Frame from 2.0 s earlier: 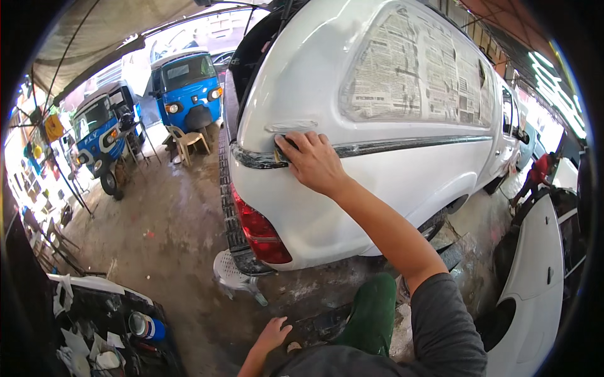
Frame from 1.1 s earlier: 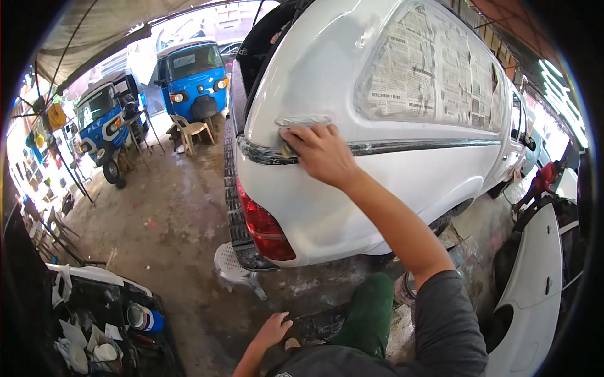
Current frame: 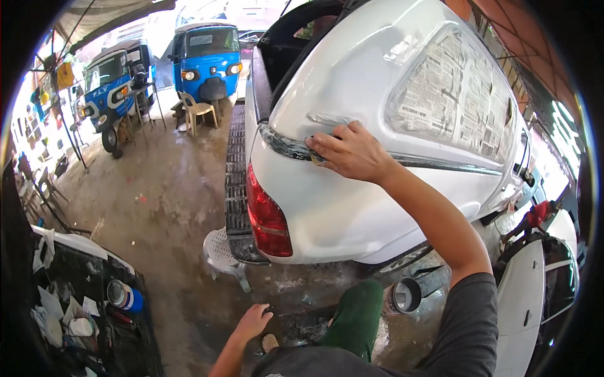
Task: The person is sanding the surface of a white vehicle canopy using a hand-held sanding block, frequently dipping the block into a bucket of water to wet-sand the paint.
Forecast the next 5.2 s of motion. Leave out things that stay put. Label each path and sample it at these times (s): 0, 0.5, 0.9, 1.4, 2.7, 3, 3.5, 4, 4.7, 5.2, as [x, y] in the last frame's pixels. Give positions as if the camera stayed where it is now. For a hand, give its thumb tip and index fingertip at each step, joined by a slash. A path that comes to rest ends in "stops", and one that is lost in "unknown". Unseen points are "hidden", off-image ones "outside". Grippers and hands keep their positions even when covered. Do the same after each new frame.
sanding block wrapped in dark sandpaper: [318, 153] [291, 144] [301, 141] [299, 144] [308, 144] [312, 145] [317, 130] [304, 174] [281, 106] [298, 93]
left hand: [272, 313]/[269, 304] [272, 315]/[268, 306] [267, 315]/[264, 307] [268, 314]/[265, 305] [273, 316]/[271, 306] [274, 317]/[271, 309] [275, 319]/[272, 311] [306, 277]/[298, 252] [294, 107]/[277, 98] [314, 97]/[295, 82]
right hand: [323, 163]/[314, 143] [299, 153]/[284, 135] [307, 148]/[296, 129] [307, 154]/[297, 131] [320, 149]/[307, 134] [323, 147]/[310, 131] [327, 144]/[315, 128] [308, 190]/[303, 167] [325, 309]/[328, 296] [327, 312]/[331, 301]

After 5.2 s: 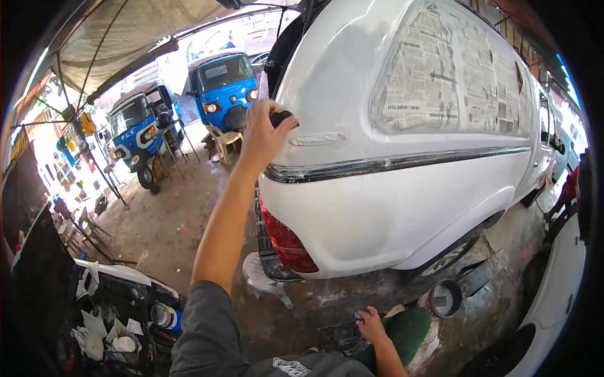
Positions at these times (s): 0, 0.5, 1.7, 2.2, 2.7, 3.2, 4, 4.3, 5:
sanding block wrapped in dark sandpaper: [281, 120] [281, 114] [297, 121] [265, 149] [263, 144] [272, 155] [306, 193] [319, 197] [356, 201]
left hand: [297, 120]/[276, 110] [298, 118]/[272, 107] [314, 128]/[293, 111] [282, 152]/[259, 145] [288, 146]/[262, 139] [290, 157]/[267, 148] [321, 172]/[275, 146] [329, 171]/[278, 148] [362, 172]/[311, 149]

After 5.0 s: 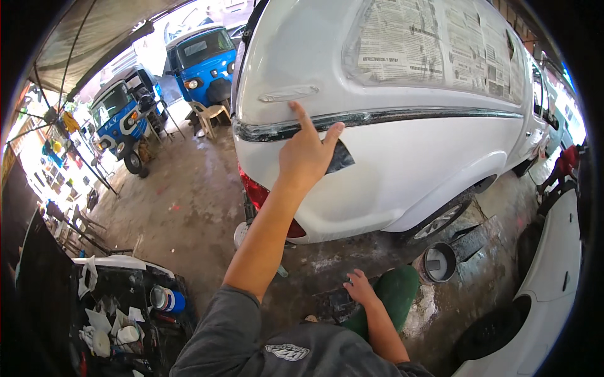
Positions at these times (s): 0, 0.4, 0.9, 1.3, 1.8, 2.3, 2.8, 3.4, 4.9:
sanding block wrapped in dark sandpaper: [337, 156] [374, 153] [303, 173] [287, 177] [353, 292] [351, 298] [387, 296] [428, 271] [384, 190]
left hand: [341, 126]/[286, 106] [383, 129]/[340, 97] [321, 153]/[300, 115] [301, 153]/[276, 117] [371, 273]/[363, 275] [355, 284]/[351, 282] [390, 284]/[390, 288] [419, 278]/[416, 279] [276, 340]/[276, 337]
right hand: [345, 285]/[349, 274] [346, 286]/[351, 276] [345, 284]/[349, 274] [345, 285]/[348, 275] [359, 306]/[361, 297] [355, 316]/[367, 297] [382, 305]/[393, 287] [427, 275]/[429, 268] [387, 206]/[382, 183]

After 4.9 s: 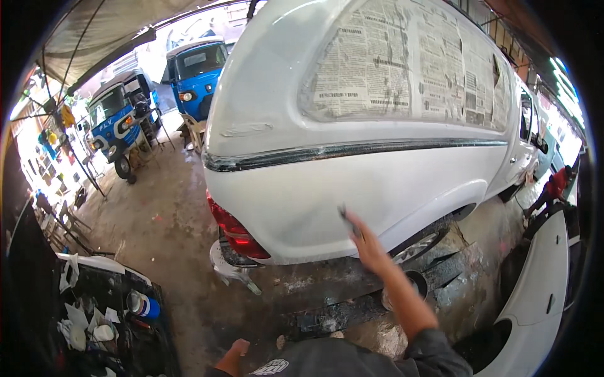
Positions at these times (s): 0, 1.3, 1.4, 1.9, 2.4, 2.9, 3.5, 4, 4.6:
sanding block wrapped in dark sandpaper: [348, 221] outside outside [297, 17] [288, 42] [280, 68] [291, 126] [289, 101] [292, 84]
left hand: [245, 352]/[244, 349] [266, 341]/[264, 341] [265, 341]/[264, 341] [267, 360]/[265, 361] [263, 357]/[261, 359] [261, 355]/[260, 358] [255, 290]/[258, 288] [270, 76]/[263, 53] [265, 82]/[257, 56]
right hand: [349, 236]/[347, 213] [269, 40]/[270, 18] [278, 24]/[282, 5] [248, 48]/[253, 23] [240, 74]/[239, 46] [254, 90]/[264, 59] [277, 131]/[284, 97] [284, 130]/[299, 94] [273, 107]/[299, 74]

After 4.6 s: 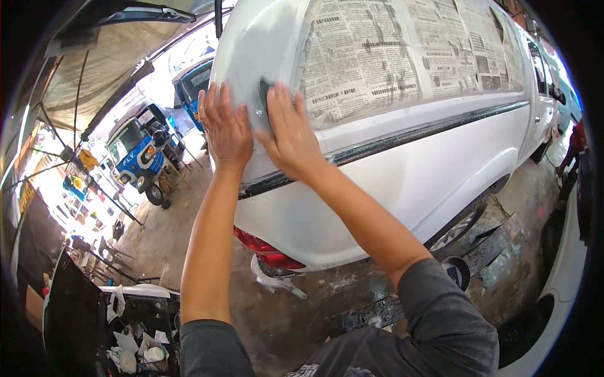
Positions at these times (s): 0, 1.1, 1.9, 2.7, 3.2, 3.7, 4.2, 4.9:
sanding block wrapped in dark sandpaper: [269, 104] [315, 155] [377, 141] [311, 160] [268, 185] [311, 169] [377, 263] [296, 178]
left hand: [244, 108]/[226, 85] [241, 108]/[226, 86] [243, 107]/[227, 85] [244, 107]/[225, 86] [242, 108]/[222, 85] [248, 107]/[225, 84] [337, 250]/[331, 225] [311, 196]/[285, 172]
right hand: [256, 133]/[274, 91] [312, 180]/[313, 144] [384, 169]/[369, 134] [321, 183]/[302, 153] [289, 199]/[267, 171] [325, 190]/[308, 162] [380, 269]/[373, 260] [399, 280]/[398, 264]

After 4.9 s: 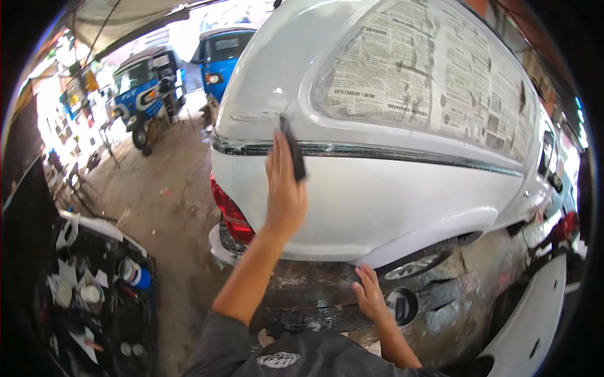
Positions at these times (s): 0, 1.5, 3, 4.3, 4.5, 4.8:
sanding block wrapped in dark sandpaper: [293, 151] [275, 93] [256, 86] [276, 211] [225, 311] [228, 298]
left hand: [300, 173]/[285, 142] [298, 90]/[261, 102] [298, 93]/[261, 95] [295, 232]/[275, 210] [244, 311]/[227, 301] [240, 309]/[224, 300]
right hand: [353, 286]/[356, 271] [392, 297]/[392, 290] [386, 298]/[388, 289] [313, 137]/[302, 109] [283, 127]/[266, 101] [261, 124]/[244, 102]

